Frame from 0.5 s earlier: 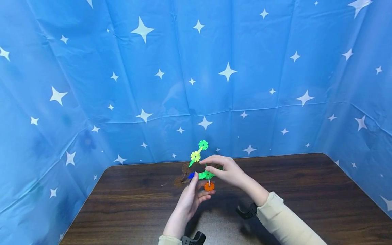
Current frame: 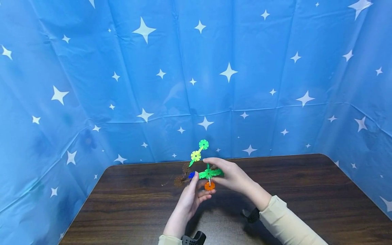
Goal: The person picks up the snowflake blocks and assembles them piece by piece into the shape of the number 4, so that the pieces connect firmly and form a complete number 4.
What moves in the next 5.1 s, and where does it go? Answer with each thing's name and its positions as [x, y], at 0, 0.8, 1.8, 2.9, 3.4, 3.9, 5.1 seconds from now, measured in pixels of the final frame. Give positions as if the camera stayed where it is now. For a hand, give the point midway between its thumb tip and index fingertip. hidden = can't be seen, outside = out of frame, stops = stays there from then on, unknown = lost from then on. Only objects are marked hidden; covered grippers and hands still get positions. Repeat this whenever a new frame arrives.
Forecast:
right hand: [202, 167] [204, 168] [203, 168] [204, 168] [205, 167] [215, 165] [217, 160]

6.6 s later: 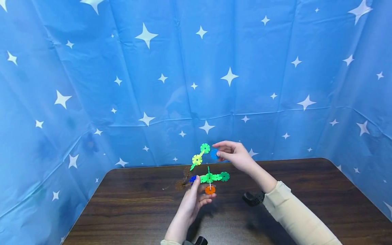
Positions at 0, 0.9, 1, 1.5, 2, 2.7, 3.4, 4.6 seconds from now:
light blue snowflake block: [215, 154] [208, 163] [207, 164] [208, 165] [208, 164] [210, 165] stops
right hand: [210, 148] [203, 156] [203, 157] [202, 166] [203, 166] [204, 167] [205, 165] [206, 176]

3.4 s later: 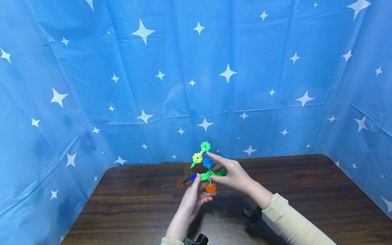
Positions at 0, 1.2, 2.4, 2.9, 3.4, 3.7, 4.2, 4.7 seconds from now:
multicolored snowflake block assembly: [202, 177] [204, 177] [209, 177] [213, 176] [214, 180] [212, 181] [210, 183] [209, 185]
green snowflake block: [209, 169] [212, 169] [217, 168] [221, 168] [221, 172] [219, 174] [217, 175] [216, 178]
light blue snowflake block: [208, 163] [210, 163] [215, 160] [220, 159] [220, 163] [217, 165] [215, 168] [214, 174]
left hand: [199, 171] [201, 172] [199, 176] [186, 174] [189, 177] [187, 178] [186, 180] [187, 184]
right hand: [204, 163] [205, 173] [210, 172] [213, 173] [213, 175] [211, 176] [209, 175] [208, 177]

